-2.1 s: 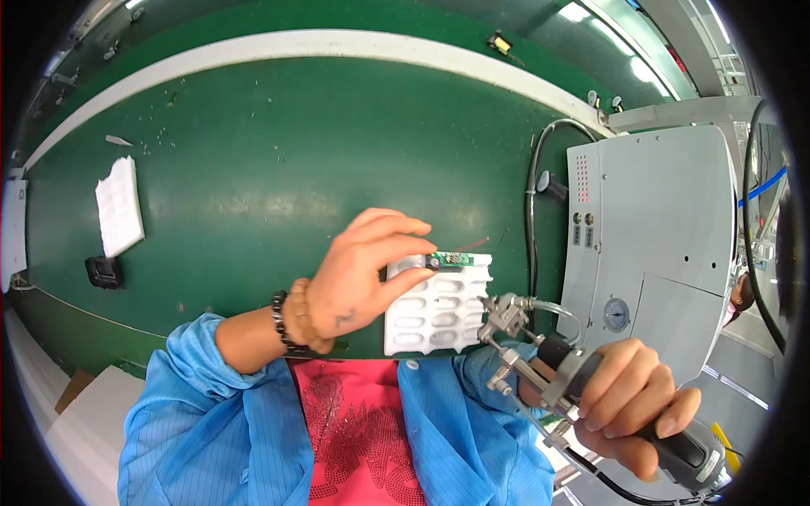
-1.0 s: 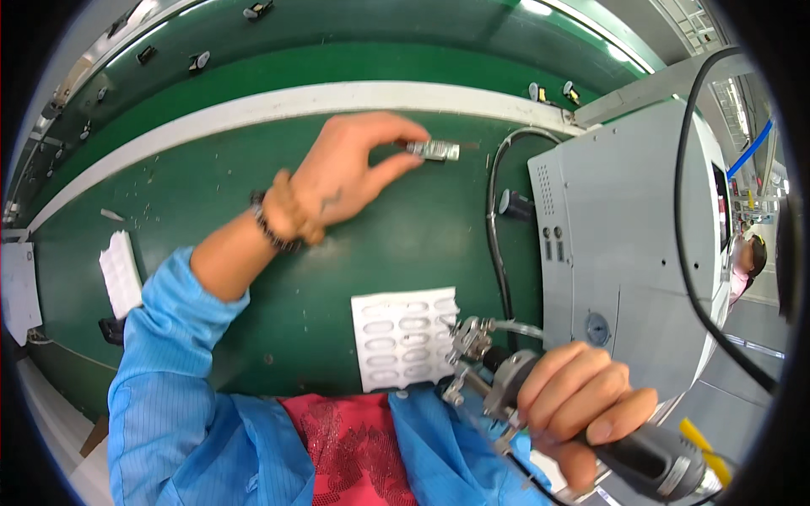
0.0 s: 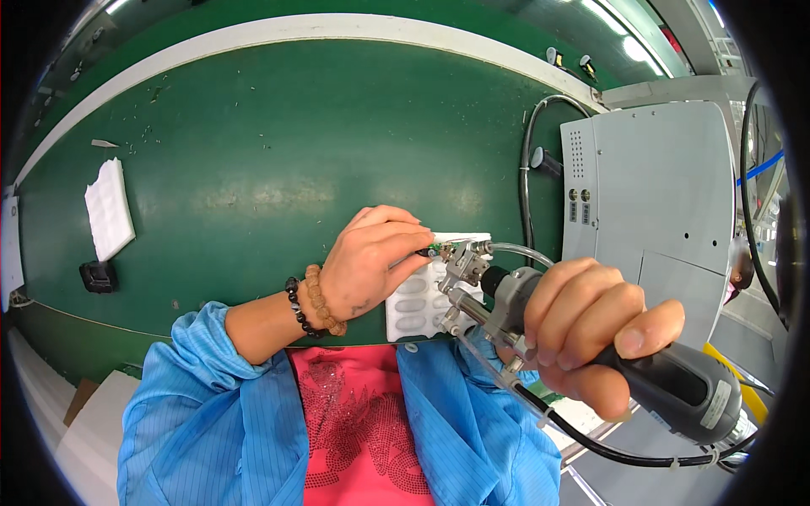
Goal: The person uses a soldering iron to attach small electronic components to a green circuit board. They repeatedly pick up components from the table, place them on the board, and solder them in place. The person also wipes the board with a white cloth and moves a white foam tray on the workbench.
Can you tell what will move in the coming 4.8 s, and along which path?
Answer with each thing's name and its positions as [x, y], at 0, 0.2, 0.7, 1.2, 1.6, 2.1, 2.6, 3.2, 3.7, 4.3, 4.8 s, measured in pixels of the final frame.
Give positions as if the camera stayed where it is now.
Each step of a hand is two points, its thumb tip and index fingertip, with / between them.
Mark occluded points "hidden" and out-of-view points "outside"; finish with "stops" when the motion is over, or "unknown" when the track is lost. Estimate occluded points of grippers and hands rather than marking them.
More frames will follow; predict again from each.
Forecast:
soldering gun with grey handle: [582, 329] [573, 317] [583, 326] [625, 373] [635, 350] [636, 337] [606, 365] [583, 329] [573, 316] [616, 372] [631, 366]
small green circuit board assembly: [435, 249] [430, 247] [434, 251] [422, 128] outside stops
small green circuit board assembly: [554, 57] [554, 57] [554, 57] [554, 57] [554, 57] [543, 52] [448, 253] [442, 251] [438, 249] [448, 255] outside
left hand: [422, 263]/[432, 238] [421, 264]/[431, 237] [424, 263]/[433, 240] [392, 147]/[390, 120] [499, 42]/[507, 24] [530, 63]/[526, 49] [425, 261]/[433, 240] [429, 265]/[435, 241] [427, 266]/[434, 242] [434, 265]/[438, 238] [434, 1]/outside
right hand: [601, 427]/[630, 343] [589, 417]/[619, 335] [607, 422]/[635, 342] [645, 453]/[668, 394] [646, 438]/[666, 376] [651, 428]/[670, 367] [632, 456]/[658, 387] [610, 434]/[637, 348] [585, 416]/[615, 335] [653, 454]/[672, 400] [634, 441]/[658, 384]

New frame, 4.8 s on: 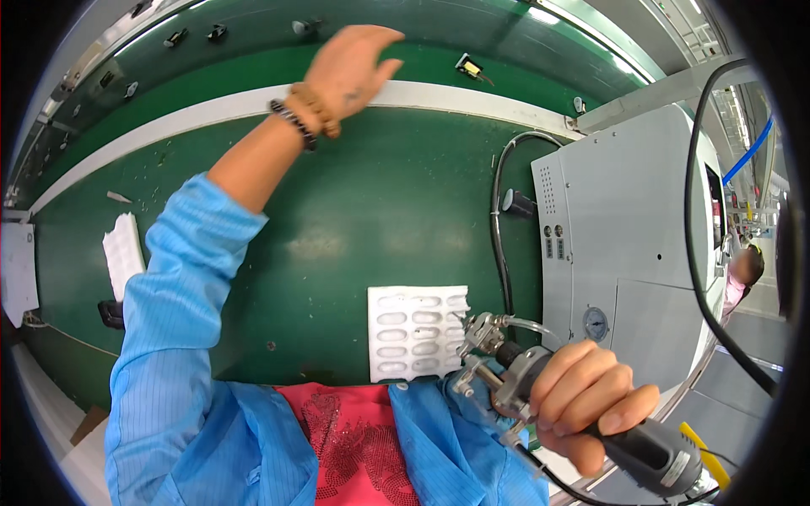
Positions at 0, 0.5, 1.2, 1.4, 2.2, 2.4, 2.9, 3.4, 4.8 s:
soldering gun with grey handle: [576, 405] [584, 385] [555, 412] [550, 405] [511, 380] [518, 388] [494, 371] [458, 361] [532, 398]
small green circuit board assembly: [471, 67] [478, 66] [424, 310] [422, 307] [412, 307] [413, 302] [403, 304] [397, 304] [182, 82]
left hand: [390, 60]/[391, 34] [464, 83]/[468, 67] [404, 316]/[414, 294] [403, 317]/[411, 294] [407, 320]/[415, 299] [403, 315]/[412, 294] [400, 315]/[408, 293] [401, 316]/[409, 294] [107, 282]/[93, 279]
right hand: [579, 478]/[609, 421] [590, 471]/[613, 411] [564, 500]/[601, 431] [560, 493]/[595, 428] [511, 478]/[557, 406] [523, 486]/[569, 417] [517, 480]/[546, 396] [452, 449]/[509, 370] [582, 456]/[597, 402]

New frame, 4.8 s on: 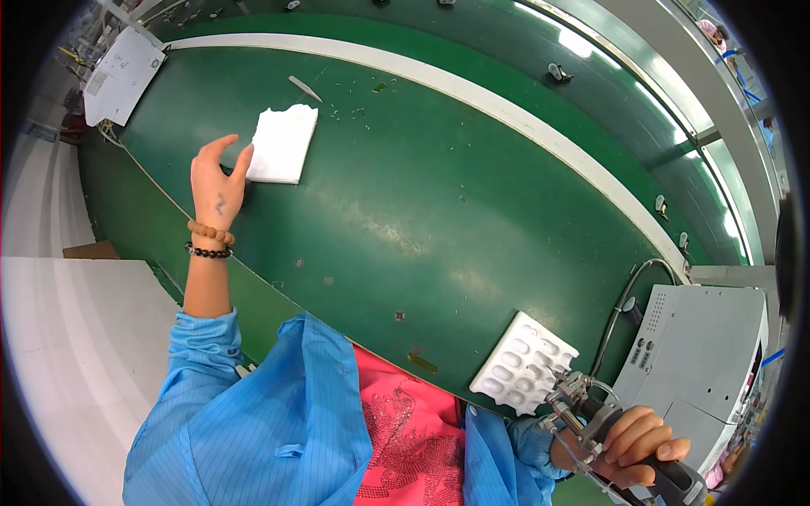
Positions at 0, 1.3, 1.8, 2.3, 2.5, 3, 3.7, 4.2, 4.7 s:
white foam piece with torn edge: [281, 144] [303, 108] [320, 69] [369, 82] [370, 82] [393, 90] [375, 100] [392, 75] [385, 120]
left hand: [252, 148]/[235, 135] [292, 113]/[291, 102] [309, 65]/[313, 51] [357, 78]/[364, 68] [356, 71]/[367, 56] [380, 88]/[387, 78] [359, 94]/[367, 82] [362, 98]/[377, 80] [536, 129]/[543, 103]
right hand: [641, 489]/[662, 453] [630, 497]/[653, 463] outside/[656, 467] [626, 494]/[651, 462] [627, 500]/[653, 464] [630, 496]/[655, 460] [632, 495]/[655, 462] [630, 499]/[653, 466] outside/[653, 470]

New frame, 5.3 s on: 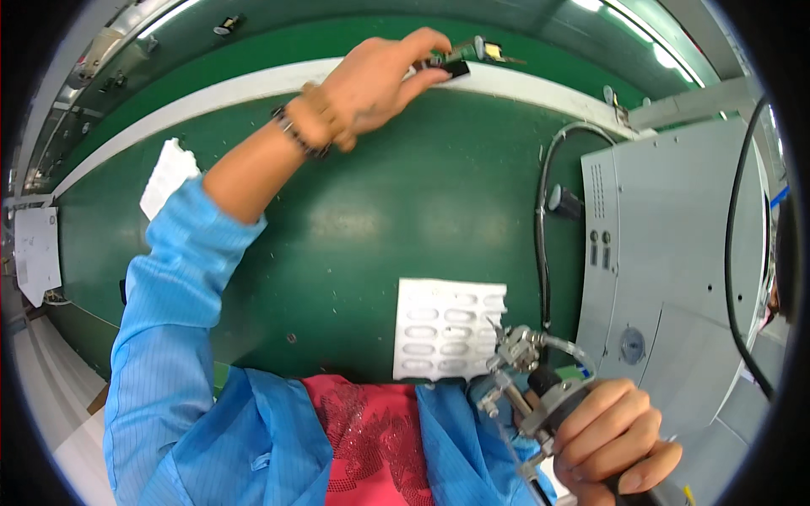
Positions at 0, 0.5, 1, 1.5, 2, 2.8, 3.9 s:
soldering gun with grey handle: [589, 430] [595, 450] [550, 425] [517, 401] [549, 425] [587, 447] [588, 449]
small green circuit board assembly: [445, 63] [463, 304] [446, 306] [441, 303] [451, 306] outside hidden
small green circuit board assembly: [489, 51] [489, 51] [489, 51] [489, 51] [489, 51] [489, 51] [453, 343]
left hand: [441, 80]/[442, 56] [443, 308]/[456, 287] [435, 315]/[443, 293] [436, 313]/[445, 292] [441, 314]/[448, 292] [381, 35]/[375, 14] [447, 315]/[453, 287]
right hand: outside/[633, 482] outside/[636, 490] outside/[611, 462] outside/[576, 446] outside/[615, 473] outside/[639, 478] outside/[630, 484]

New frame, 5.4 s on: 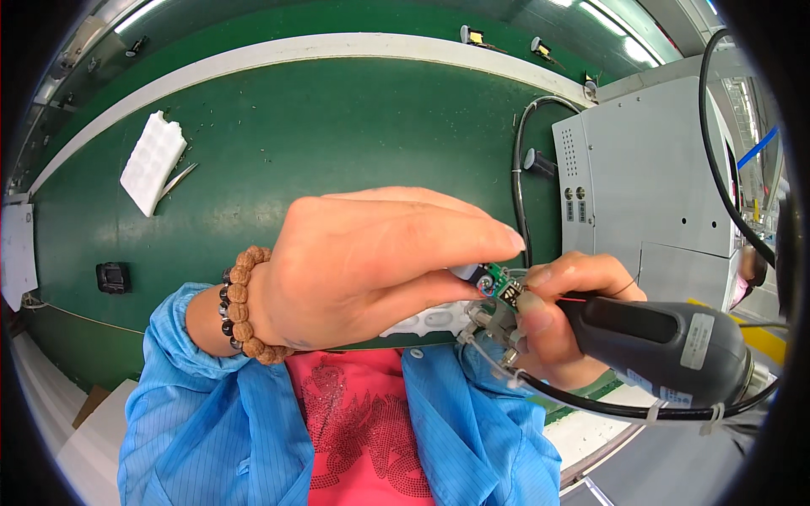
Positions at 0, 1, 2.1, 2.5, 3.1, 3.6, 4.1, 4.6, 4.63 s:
soldering gun with grey handle: [620, 335] [602, 341] [550, 322] [540, 308] [520, 293] [592, 347] [605, 364] [611, 355] [607, 350]
white foam tray with oval pockets: [428, 310] [428, 310] [427, 283] stops
small green circuit board assembly: [496, 282] [423, 218] [430, 243] [428, 241] [423, 243] [421, 238] [288, 10] outside outside
small green circuit board assembly: [472, 37] [472, 37] [472, 37] [472, 37] [472, 37] [472, 37] [472, 37] outside [363, 2]
left hand: [458, 292]/[503, 238] [408, 236]/[417, 212] [425, 259]/[427, 240] [424, 261]/[425, 239] [423, 260]/[427, 241] [428, 261]/[429, 241] [305, 19]/[294, 3] [348, 27]/[365, 6] [356, 34]/[375, 9]
right hand: [521, 312]/[536, 275] [586, 408]/[629, 313] [592, 473]/[628, 348] [596, 454]/[628, 336] [557, 460]/[600, 306] [636, 454]/[670, 385] [635, 475]/[650, 386] [630, 470]/[647, 382] [627, 470]/[646, 382]

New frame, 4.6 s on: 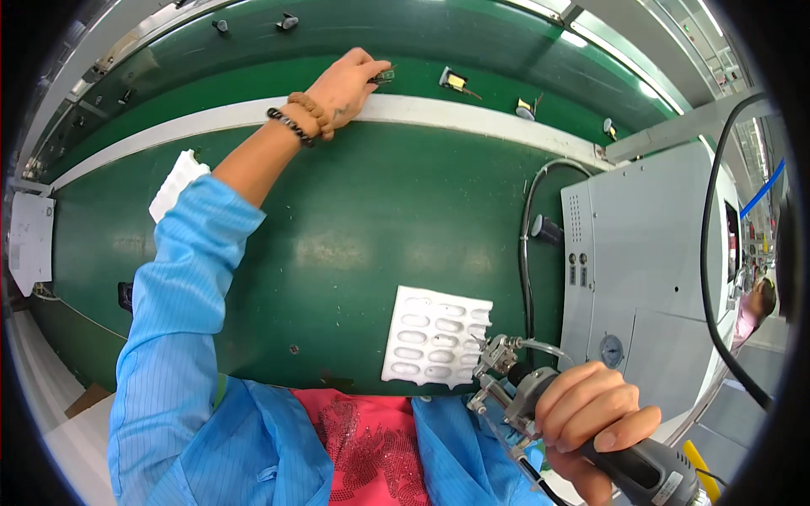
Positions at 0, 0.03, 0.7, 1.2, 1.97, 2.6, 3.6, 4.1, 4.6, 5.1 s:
soldering gun with grey handle: [580, 421] [577, 416] [569, 419] [551, 397] [514, 362] [586, 442] [577, 418] [558, 397] [521, 370] [580, 421]
small green circuit board assembly: [381, 76] [378, 81] [448, 309] [447, 308] [448, 314] [454, 314] hidden hidden hidden hidden
small green circuit board assembly: [453, 80] [453, 80] [453, 80] [453, 80] [453, 80] [453, 80] [448, 247] [453, 315] [441, 311] [438, 306]
left hand: [369, 88]/[385, 67] [376, 97]/[394, 72] [436, 317]/[444, 301] [432, 319]/[434, 298] [431, 325]/[436, 304] [432, 317]/[430, 294] [419, 252]/[435, 231] [432, 325]/[441, 302] [431, 325]/[441, 304] [428, 312]/[434, 290]
right hand: outside/[608, 446] outside/[608, 446] outside/[612, 449] [569, 497]/[605, 429] [524, 488]/[560, 386] outside/[643, 485] [592, 484]/[614, 446] [569, 499]/[608, 420] [534, 486]/[565, 387] outside/[640, 464]

